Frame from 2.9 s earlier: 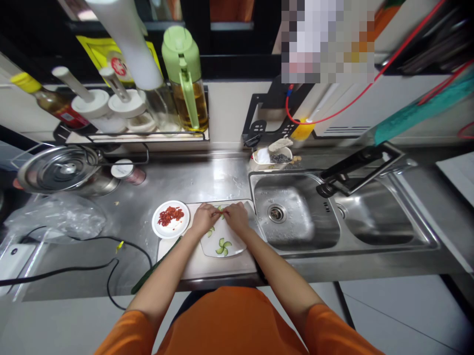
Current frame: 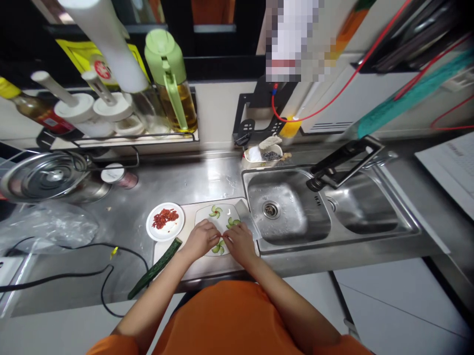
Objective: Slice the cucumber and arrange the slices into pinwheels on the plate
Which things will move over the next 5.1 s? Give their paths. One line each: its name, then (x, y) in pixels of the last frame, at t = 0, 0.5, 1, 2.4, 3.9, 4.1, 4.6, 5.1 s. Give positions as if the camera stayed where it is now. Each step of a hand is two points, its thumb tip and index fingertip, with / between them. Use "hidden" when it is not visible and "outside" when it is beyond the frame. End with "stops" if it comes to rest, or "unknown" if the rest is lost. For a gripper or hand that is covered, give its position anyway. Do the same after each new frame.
left hand: (219, 236)/(221, 237) (221, 231)/(222, 228) (231, 226)/(233, 225) (231, 226)/(234, 225) (161, 229)/(161, 227) (161, 228)/(160, 227) (181, 231)/(182, 233) (217, 246)/(216, 249)
right hand: (224, 236)/(224, 237) (237, 229)/(236, 230) (238, 225)/(236, 226) (237, 226)/(235, 226) (228, 235)/(227, 238) (228, 236)/(227, 238) (229, 237)/(228, 238) (224, 244)/(224, 246)

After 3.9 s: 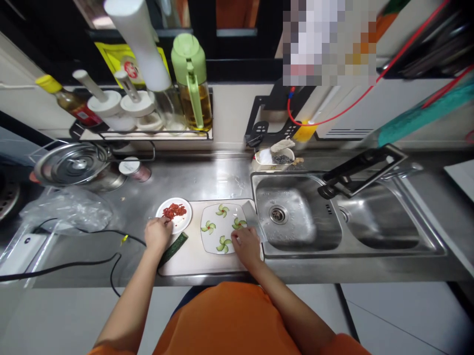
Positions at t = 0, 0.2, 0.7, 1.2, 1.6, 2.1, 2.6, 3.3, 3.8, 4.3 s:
left hand: (169, 222)/(169, 220) (169, 221)/(169, 221) (189, 226)/(189, 228) (222, 244)/(221, 247) (222, 244)/(221, 247) (221, 244)/(222, 246) (220, 245)/(221, 245) (206, 241)/(204, 237) stops
right hand: (234, 235)/(232, 237) (234, 236)/(232, 238) (235, 237)/(233, 238) (229, 243)/(229, 245) (227, 243)/(226, 246) (227, 243)/(227, 246) (229, 244)/(229, 245) (251, 233)/(246, 228) stops

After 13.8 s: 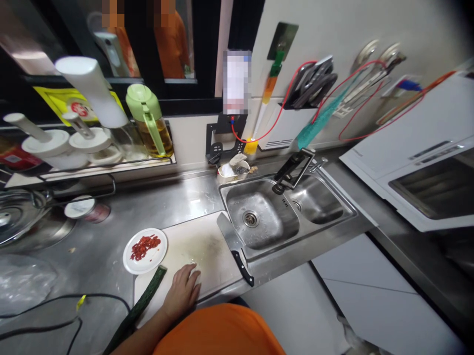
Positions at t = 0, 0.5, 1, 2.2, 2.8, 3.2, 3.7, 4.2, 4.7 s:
long dark green cucumber: (139, 310) (139, 310) (139, 310) (139, 310) (139, 310) (138, 309) (182, 282) (184, 280) (189, 267)
black-handled kitchen knife: (234, 246) (234, 246) (234, 246) (234, 246) (234, 246) (229, 236) (226, 241) (211, 246) (208, 243)
left hand: (196, 283)/(200, 273) (196, 283)/(200, 272) (197, 283)/(200, 272) (198, 282)/(200, 269) (198, 282)/(199, 269) (166, 279)/(159, 272) (195, 265)/(195, 253) (198, 259)/(201, 248) (198, 253)/(201, 246)

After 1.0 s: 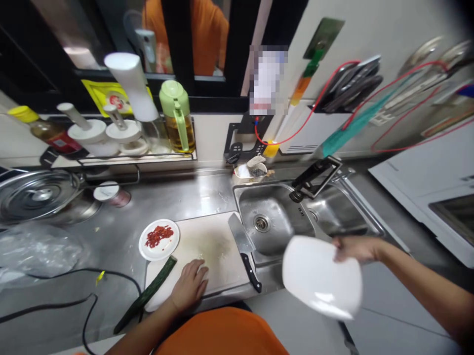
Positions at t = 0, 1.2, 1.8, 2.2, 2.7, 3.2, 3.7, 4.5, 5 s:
long dark green cucumber: (147, 295) (147, 295) (147, 295) (146, 295) (189, 277) (191, 274) (197, 263) (198, 259) (199, 258)
black-handled kitchen knife: (244, 248) (244, 248) (244, 248) (239, 239) (236, 243) (221, 246) (218, 242) (218, 245) (220, 248)
left hand: (203, 280)/(207, 270) (204, 279)/(208, 267) (204, 279)/(207, 267) (175, 271)/(169, 263) (204, 262)/(204, 251) (207, 257)/(211, 246) stops

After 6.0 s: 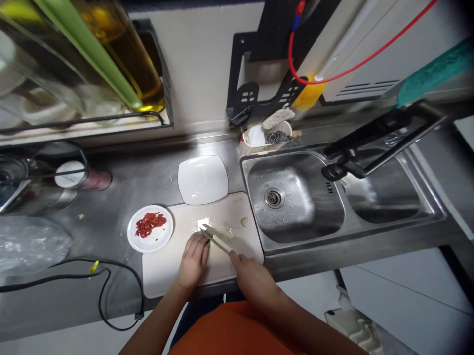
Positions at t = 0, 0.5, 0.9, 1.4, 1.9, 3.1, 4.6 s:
black-handled kitchen knife: (221, 244) (217, 239) (211, 234) (219, 241) (222, 245) (213, 235) (218, 242)
right hand: (245, 268)/(232, 259) (240, 262)/(229, 255) (231, 252)/(223, 249) (244, 266)/(233, 258) (247, 273)/(234, 263) (232, 254)/(224, 253) (240, 265)/(231, 259)

